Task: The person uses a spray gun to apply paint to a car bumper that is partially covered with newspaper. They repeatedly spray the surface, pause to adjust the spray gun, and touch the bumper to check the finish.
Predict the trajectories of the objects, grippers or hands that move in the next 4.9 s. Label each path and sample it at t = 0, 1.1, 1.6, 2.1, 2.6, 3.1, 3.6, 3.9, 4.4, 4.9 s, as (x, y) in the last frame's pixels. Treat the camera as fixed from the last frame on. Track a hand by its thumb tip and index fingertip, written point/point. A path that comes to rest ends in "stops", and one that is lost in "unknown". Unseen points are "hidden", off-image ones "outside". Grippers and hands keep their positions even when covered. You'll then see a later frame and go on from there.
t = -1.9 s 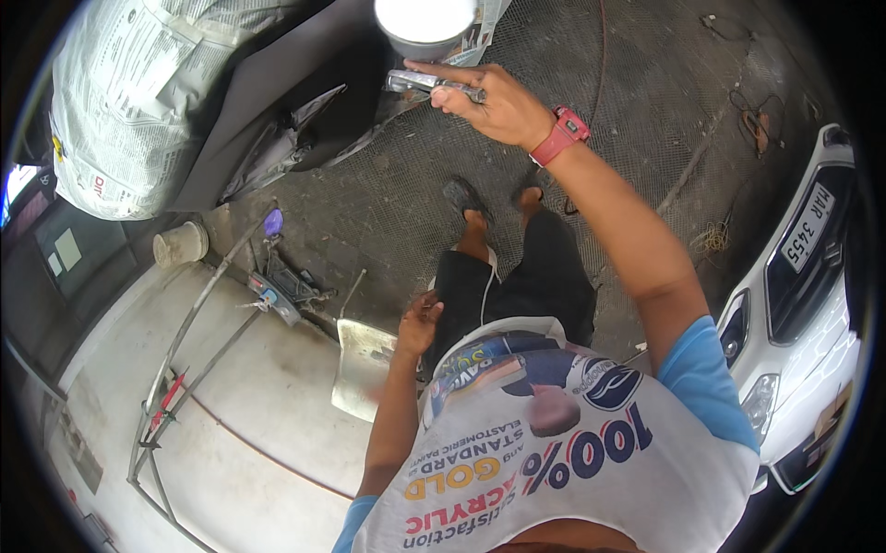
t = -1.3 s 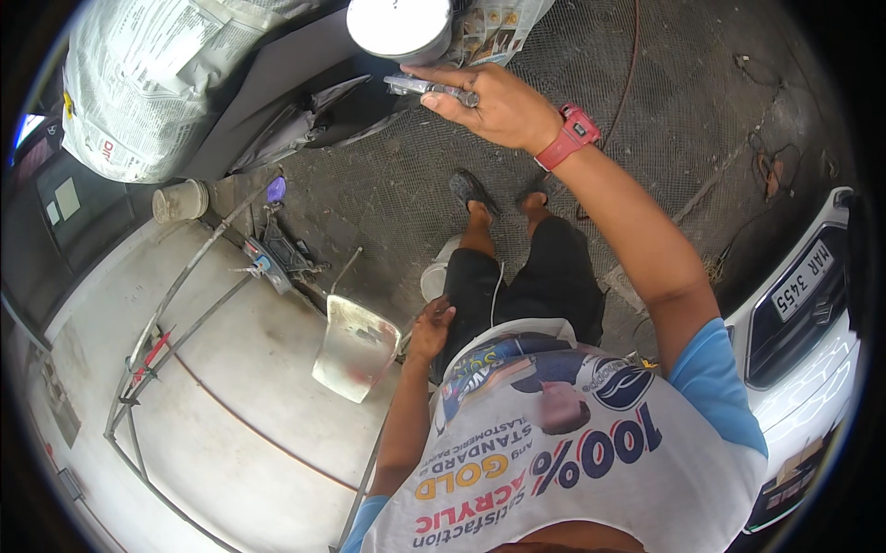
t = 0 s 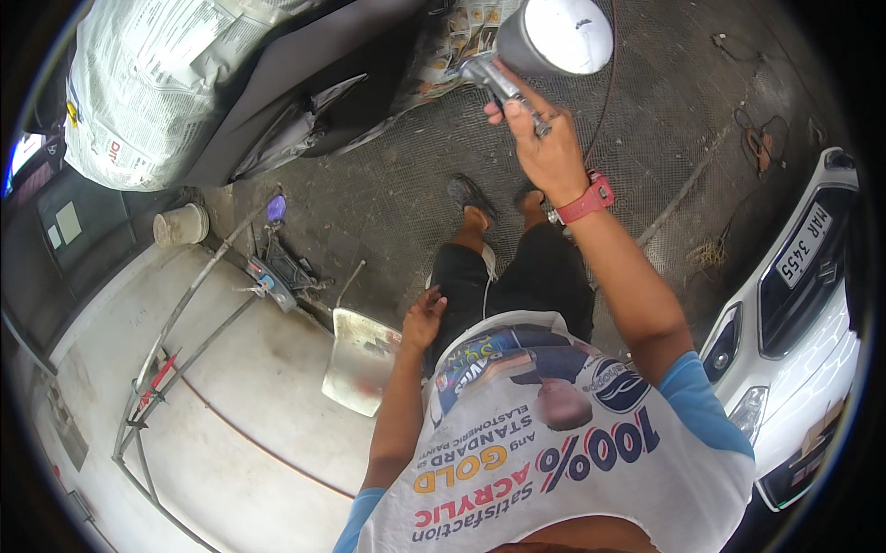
metal spray gun with paint cup: (515, 77) (323, 63) outside hidden outside (569, 20) (624, 6) (535, 75) (576, 15) outside
left hand: (444, 301)/(437, 288) (427, 277)/(419, 270) (411, 205)/(407, 198) (450, 263)/(454, 264) (522, 308)/(524, 307) (536, 332)/(536, 332) (550, 329)/(542, 326) (591, 96)/(515, 55) outside (617, 86)/(603, 66)
right hand: (502, 104)/(493, 68) (294, 103)/(312, 82) outside unknown

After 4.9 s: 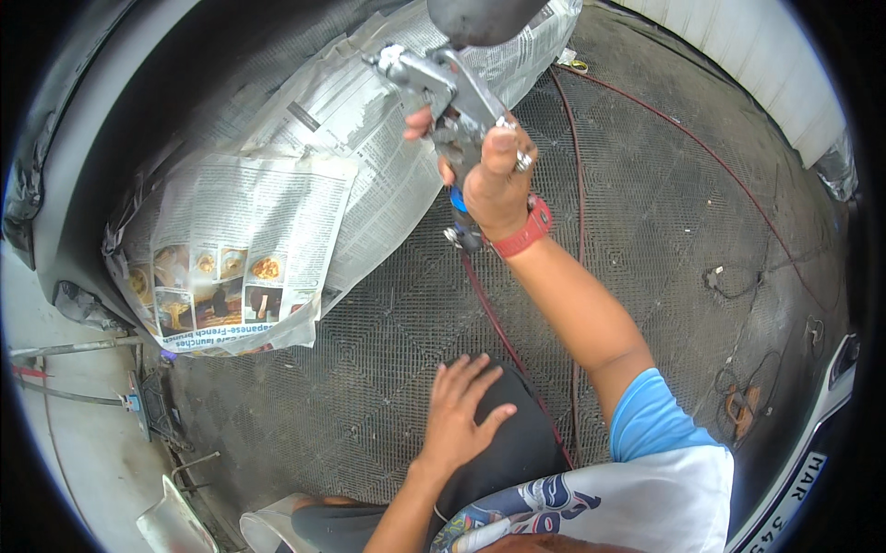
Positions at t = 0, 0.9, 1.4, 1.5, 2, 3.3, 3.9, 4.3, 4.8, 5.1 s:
metal spray gun with paint cup: (457, 86) (565, 30) (530, 26) (500, 40) (176, 308) (256, 356) (193, 371) (203, 345) (165, 392) (182, 394)
left hand: (511, 408)/(497, 371) (502, 398)/(493, 377) (508, 397)/(500, 376) (511, 396)/(504, 374) (508, 393)/(503, 370) (114, 257)/(58, 249) (186, 359)/(132, 368) (318, 429)/(288, 412) (324, 425)/(302, 413) (322, 423)/(302, 413)
right hand: (501, 120)/(448, 64) outside (568, 8)/(508, 8) (545, 41)/(462, 41) (204, 363)/(166, 283) (208, 406)/(172, 314) (167, 418)/(143, 339) (141, 381)/(128, 299) (180, 424)/(175, 377) (203, 423)/(180, 377)

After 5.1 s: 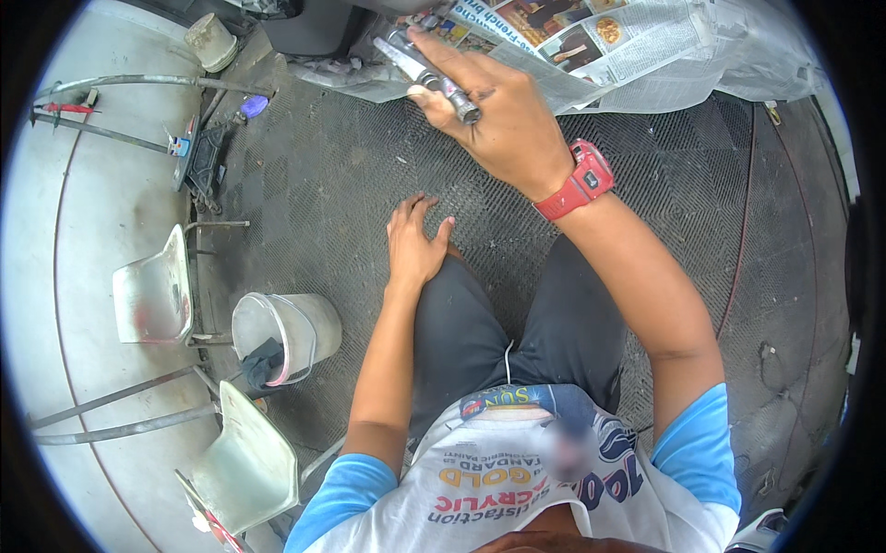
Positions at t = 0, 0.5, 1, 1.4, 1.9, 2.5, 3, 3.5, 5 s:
metal spray gun with paint cup: (404, 55) (374, 99) (693, 61) outside outside outside outside hidden hidden
left hand: (450, 222)/(431, 200) (445, 227)/(431, 208) (436, 223)/(422, 204) (463, 229)/(451, 206) (461, 224)/(448, 204) (453, 230)/(440, 210) (470, 246)/(427, 198) unknown
right hand: (407, 106)/(414, 38) (378, 156)/(384, 105) (658, 31)/outside outside unknown

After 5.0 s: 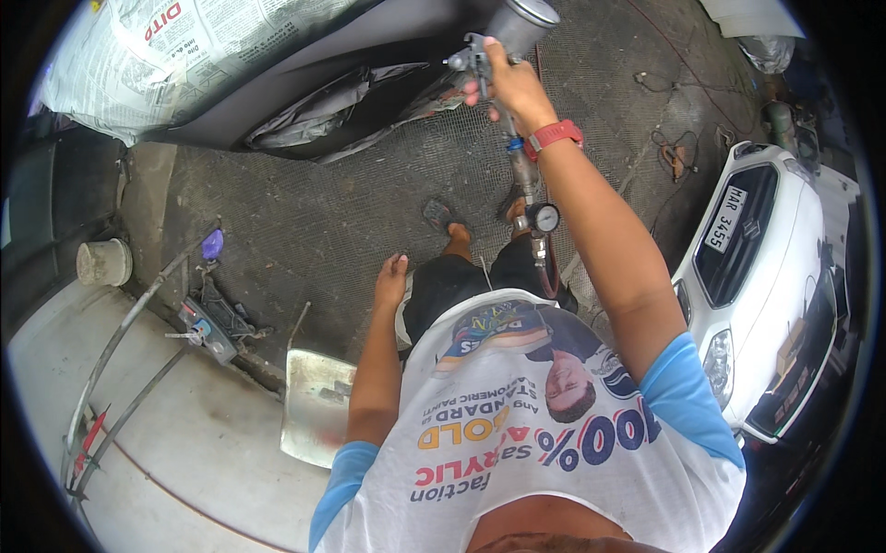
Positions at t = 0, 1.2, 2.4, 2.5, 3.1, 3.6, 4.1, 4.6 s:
metal spray gun with paint cup: (493, 53) (665, 231) (676, 272) (675, 273) (691, 255) (687, 176) (574, 130) (585, 172)
left hand: (405, 256)/(396, 256) (635, 270)/(634, 270) (655, 276)/(651, 275) (658, 278)/(653, 276) (665, 275)/(661, 271) (530, 284)/(511, 276) (451, 272)/(441, 282) (418, 229)/(415, 229)
right hand: (486, 40)/(470, 69) (713, 295)/(685, 243) (704, 314)/(684, 267) (704, 314)/(681, 267) (724, 298)/(696, 249) (697, 192)/(664, 171) (585, 134)/(551, 145) (579, 176)/(562, 187)

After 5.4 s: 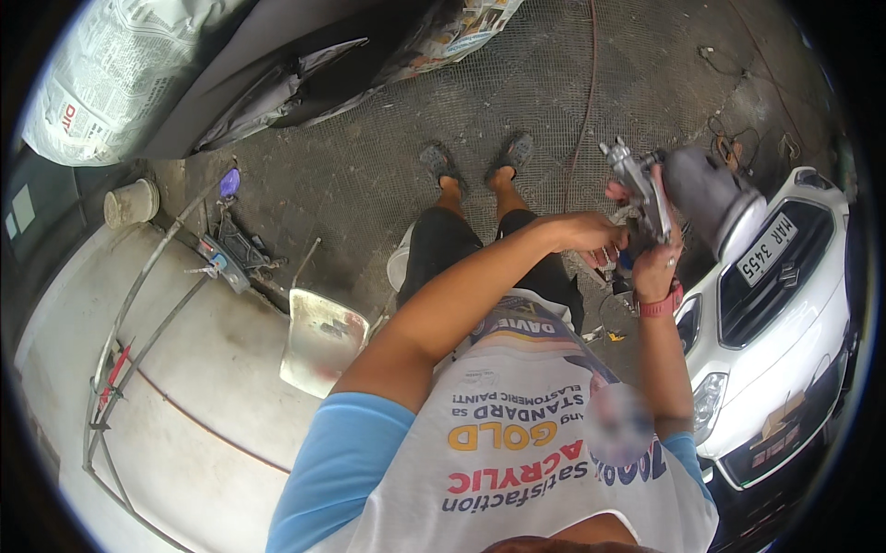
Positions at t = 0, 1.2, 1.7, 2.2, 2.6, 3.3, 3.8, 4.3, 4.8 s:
metal spray gun with paint cup: (662, 196) (637, 262) (621, 224) (625, 219) (629, 218) (596, 127) (474, 27) (609, 127) (638, 280)
left hand: (625, 239)/(619, 254) (608, 290)/(611, 292) (553, 189)/(542, 194) (314, 62)/(315, 76) (303, 59)/(307, 79) (425, 98)/(422, 107) (535, 149)/(552, 145) (535, 179)/(535, 160) (621, 221)/(608, 215)
right hand: (676, 242)/(645, 168) (633, 315)/(621, 243) (629, 272)/(619, 214) (626, 254)/(616, 207) (632, 250)/(619, 206) (602, 147)/(572, 119) (470, 18)/(458, 45) (598, 144)/(590, 123) (622, 318)/(638, 248)

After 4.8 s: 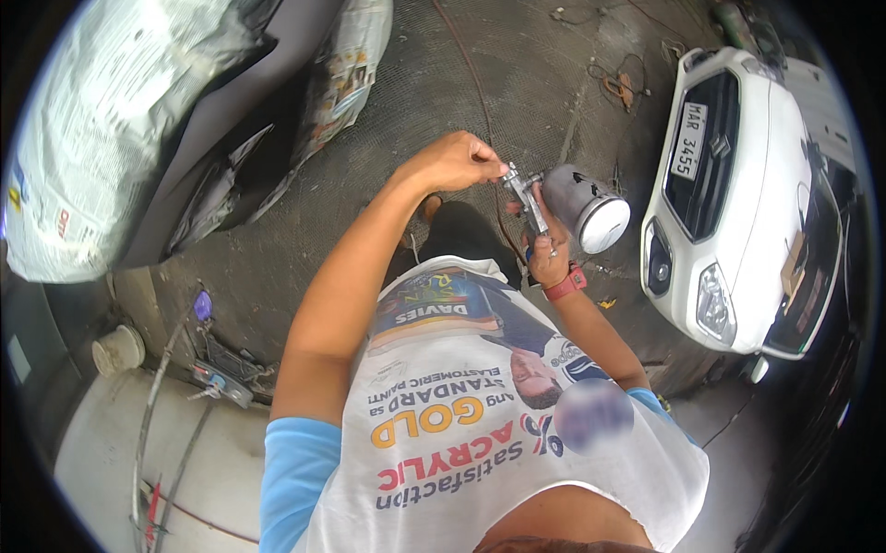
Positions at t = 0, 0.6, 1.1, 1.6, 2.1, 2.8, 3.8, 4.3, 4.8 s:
metal spray gun with paint cup: (545, 205) (584, 196) (598, 171) (606, 148) (649, 112) (646, 122) (649, 124) (645, 134) (630, 150)
left hand: (504, 168)/(497, 172) (559, 154)/(552, 174) (571, 136)/(565, 151) (575, 111)/(563, 127) (602, 181)/(584, 197) (592, 203)/(584, 217) (612, 181)/(611, 187) (615, 199)/(612, 202) (583, 220)/(585, 226)
right hand: (543, 235)/(534, 183) (590, 224)/(568, 181) (624, 195)/(588, 153) (631, 163)/(597, 126) (711, 99)/(658, 65) (712, 113)/(656, 75) (706, 131)/(650, 94) (697, 156)/(647, 113) (670, 176)/(624, 130)

